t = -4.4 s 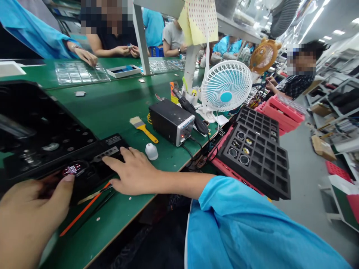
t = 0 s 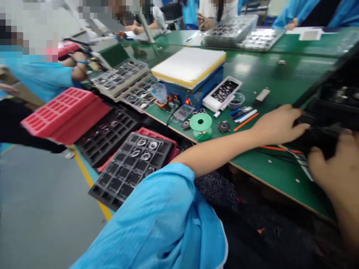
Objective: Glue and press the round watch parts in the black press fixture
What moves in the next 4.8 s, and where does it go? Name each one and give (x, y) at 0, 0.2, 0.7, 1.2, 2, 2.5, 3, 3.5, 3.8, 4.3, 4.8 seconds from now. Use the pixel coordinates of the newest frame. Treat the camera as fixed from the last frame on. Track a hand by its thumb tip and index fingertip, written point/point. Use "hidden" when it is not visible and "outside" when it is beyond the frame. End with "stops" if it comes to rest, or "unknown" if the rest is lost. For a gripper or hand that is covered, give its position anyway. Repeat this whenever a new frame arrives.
round black watch: (306, 122) (303, 119) (299, 119) (297, 118) (296, 117) (293, 118) (294, 118) (292, 117) stops
left hand: (305, 122)/(301, 117) (300, 122)/(298, 116) (295, 121)/(292, 113) (296, 121)/(289, 111) (303, 123)/(285, 109) (303, 123)/(281, 109) (304, 123)/(281, 109) (304, 122)/(281, 109) (300, 122)/(280, 110) stops
right hand: (302, 147)/(337, 128) (305, 147)/(336, 126) (311, 147)/(329, 124) (315, 149)/(332, 125) (331, 148)/(332, 124) (335, 146)/(333, 124) (329, 145)/(329, 124) (326, 146)/(327, 125) stops

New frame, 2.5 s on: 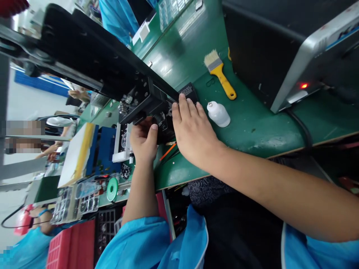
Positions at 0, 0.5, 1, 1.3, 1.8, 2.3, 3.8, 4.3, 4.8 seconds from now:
left hand: (156, 125)/(150, 118) (156, 124)/(150, 119) (156, 124)/(150, 119) (156, 124)/(150, 120) (155, 124)/(150, 120) (155, 124)/(149, 120) (152, 121)/(151, 127) (150, 122)/(150, 128) (152, 124)/(152, 129)
right hand: (183, 121)/(174, 102) (181, 123)/(173, 104) (181, 124)/(173, 106) (182, 125)/(174, 106) (180, 125)/(174, 106) (182, 125)/(174, 106) (180, 125)/(174, 107) stops

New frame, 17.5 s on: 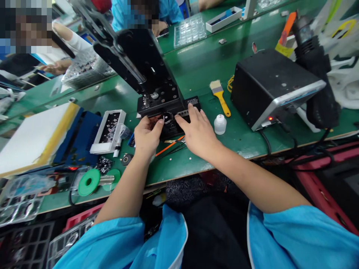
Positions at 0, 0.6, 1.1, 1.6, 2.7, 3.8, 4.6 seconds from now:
right hand: (187, 128)/(176, 115) (186, 126)/(175, 115) (185, 125)/(175, 112) (188, 123)/(176, 113) (188, 123)/(176, 113) (191, 123)/(186, 107) (189, 123)/(181, 107)

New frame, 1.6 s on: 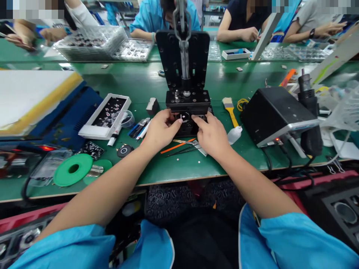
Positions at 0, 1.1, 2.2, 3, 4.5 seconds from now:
right hand: (202, 128)/(192, 116) (203, 128)/(192, 116) (205, 128)/(202, 113) (204, 128)/(199, 112) (205, 127)/(198, 112)

